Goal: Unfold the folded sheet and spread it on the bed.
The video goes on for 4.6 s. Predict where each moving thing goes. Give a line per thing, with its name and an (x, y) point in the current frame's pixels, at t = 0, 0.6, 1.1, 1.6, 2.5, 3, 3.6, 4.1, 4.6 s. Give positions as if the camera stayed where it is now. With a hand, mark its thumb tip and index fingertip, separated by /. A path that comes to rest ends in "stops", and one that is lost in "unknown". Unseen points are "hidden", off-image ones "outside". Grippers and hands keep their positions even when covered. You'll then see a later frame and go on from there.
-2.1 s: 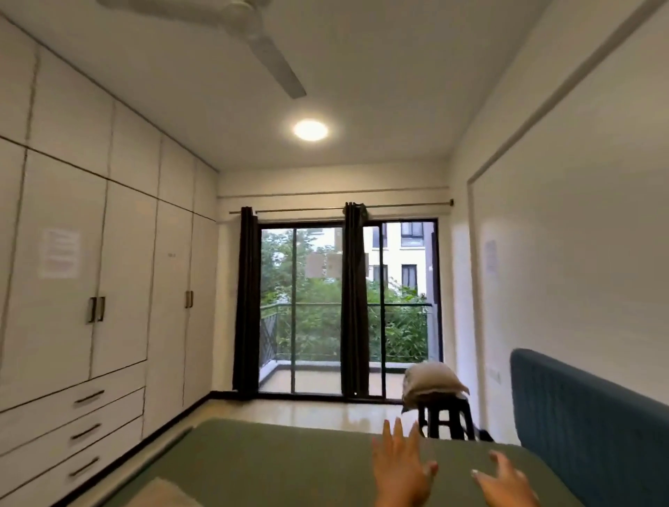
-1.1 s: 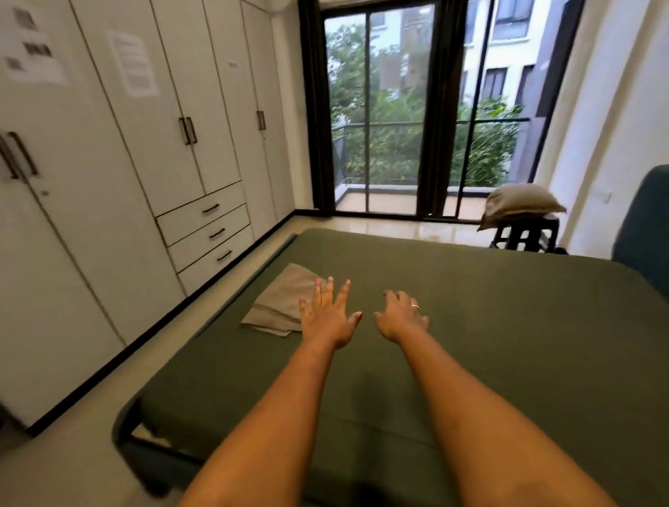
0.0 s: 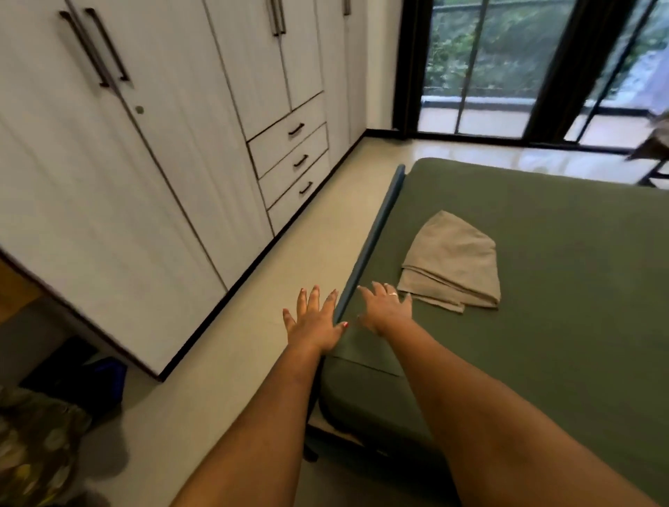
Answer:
beige sheet: (452, 261) (452, 261) (452, 261) (452, 261) (460, 248) (463, 229) (387, 240) (424, 215) (505, 203)
left hand: (346, 319)/(333, 286) (392, 299)/(391, 272) (417, 279)/(414, 260) (430, 288)/(426, 273) (425, 284)/(418, 268) unknown
right hand: (362, 312)/(362, 282) (405, 315)/(417, 291) (434, 290)/(445, 280) (458, 299)/(459, 289) (460, 232)/(454, 228) (430, 168)/(426, 160) (402, 172)/(423, 170) (486, 107)/(473, 119) outside

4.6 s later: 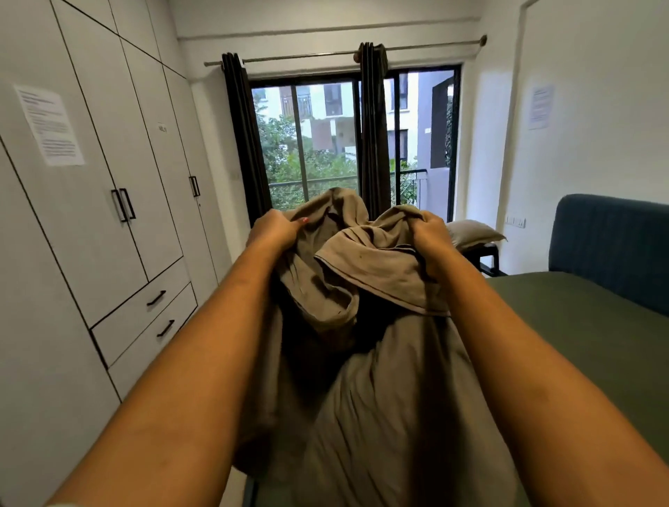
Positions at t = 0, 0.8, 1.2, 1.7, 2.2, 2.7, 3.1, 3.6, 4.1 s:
beige sheet: (366, 345) (365, 359) (372, 363) (369, 367) (371, 383) (403, 350) (391, 381) (399, 382) (401, 393)
left hand: (308, 214)/(294, 221) (370, 163)/(355, 178) (390, 315)/(339, 272) (314, 282)/(301, 271) (380, 278)/(363, 231) (362, 384)/(360, 385) (337, 263)/(344, 259) (409, 308)/(377, 275) (330, 296)/(336, 291)
right hand: (410, 213)/(397, 211) (345, 287)/(366, 215) (372, 230)/(364, 227) (398, 254)/(413, 241) (357, 263)/(350, 252) (427, 177)/(419, 191) (426, 244)/(411, 222) (412, 265)/(415, 270) (412, 300)/(416, 277)

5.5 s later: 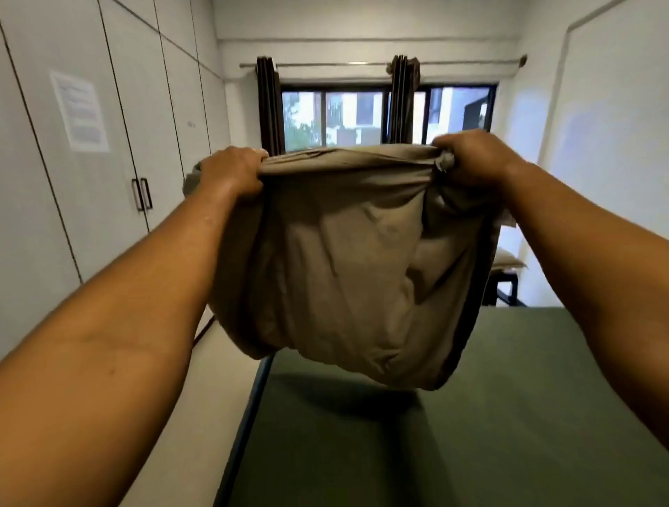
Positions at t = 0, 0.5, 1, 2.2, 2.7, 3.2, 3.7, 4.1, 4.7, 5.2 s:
beige sheet: (350, 261) (345, 335) (340, 396) (334, 478) (339, 489) (350, 490) (356, 496) (346, 497) (304, 502) (307, 501)

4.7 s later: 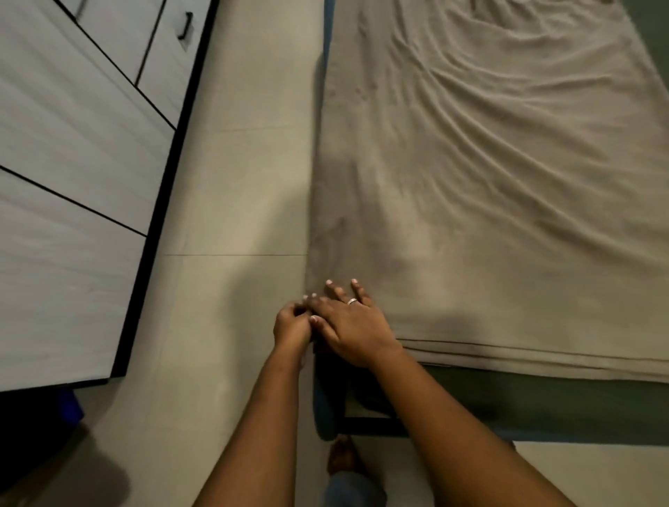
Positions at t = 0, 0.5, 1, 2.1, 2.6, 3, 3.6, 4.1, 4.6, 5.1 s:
beige sheet: (486, 172) (498, 170) (525, 175) (556, 149) (513, 136) (500, 135) (514, 121) (506, 115) (511, 103) (499, 98)
left hand: (317, 304)/(320, 304) (318, 316)/(305, 287) (504, 312)/(491, 271) (619, 231)/(621, 213) (590, 204)/(590, 186) (603, 216)/(578, 202) (658, 189)/(653, 157) (658, 160)/(649, 131) (648, 131)/(634, 106) (615, 113)/(604, 91)
right hand: (312, 312)/(308, 288) (466, 291)/(482, 262) (542, 284)/(554, 255) (631, 239)/(614, 216) outside outside outside (663, 95)/(665, 110) (666, 73)/outside outside

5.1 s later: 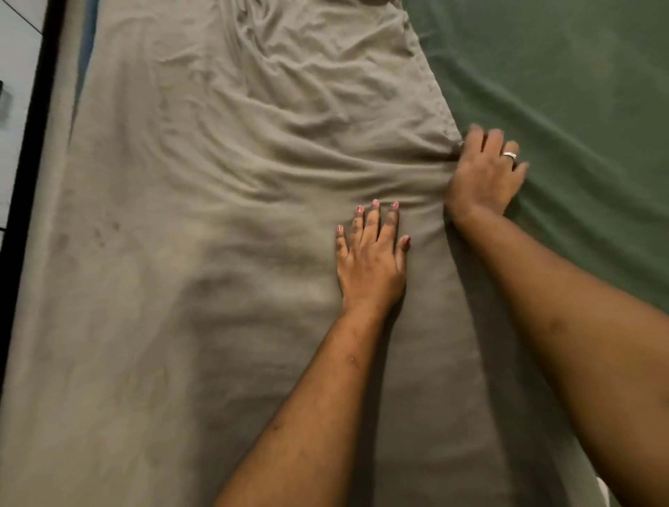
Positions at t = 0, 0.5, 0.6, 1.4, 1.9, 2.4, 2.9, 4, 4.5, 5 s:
beige sheet: (261, 225) (272, 253) (259, 249) (244, 373) (240, 408) (237, 437) (108, 482) (216, 366) (166, 274) (146, 200)
left hand: (403, 234)/(390, 200) (329, 302)/(307, 267) (344, 317)/(322, 275) outside/(361, 449) outside outside outside (103, 353)/(111, 316) (67, 259)/(76, 226) (57, 197)/(71, 168)
right hand: (478, 147)/(480, 132) (435, 261)/(444, 226) (481, 251)/(499, 219) (374, 502)/(392, 436) outside outside/(369, 493) outside (57, 447)/(102, 384) (60, 273)/(101, 248) (142, 229)/(184, 221)

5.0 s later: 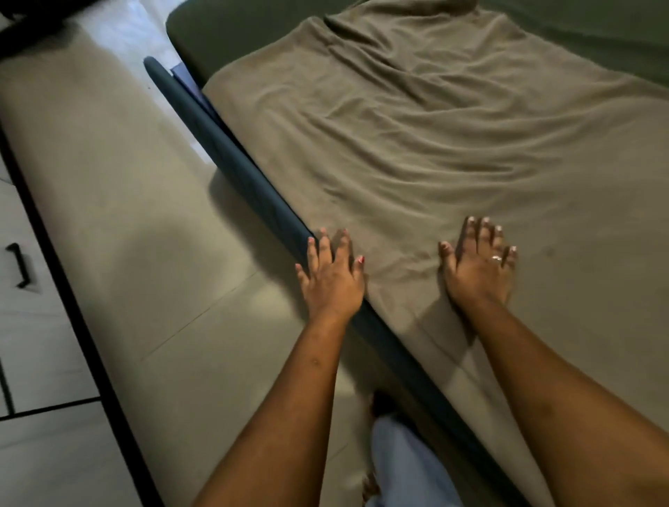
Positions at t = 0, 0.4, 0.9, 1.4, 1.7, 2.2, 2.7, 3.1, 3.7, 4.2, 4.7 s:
beige sheet: (481, 204) (458, 182) (423, 133) (354, 94) (312, 57) (339, 42) (382, 78) (382, 70) (387, 58) (390, 60) (348, 45)
left hand: (360, 255)/(343, 228) (336, 194)/(327, 176) (294, 130)/(278, 116) (249, 69)/(227, 75) (235, 69)/(219, 70) (253, 33)/(251, 27) (342, 40)/(344, 10) (341, 45)/(344, 11) (344, 43)/(345, 11) (344, 33)/(346, 11) (258, 41)/(259, 47)
right hand: (446, 245)/(473, 222) (340, 206)/(342, 179) (328, 157)/(351, 142) (262, 73)/(274, 53) (234, 49)/(243, 35) outside (414, 4)/outside outside outside outside (282, 35)/(307, 35)

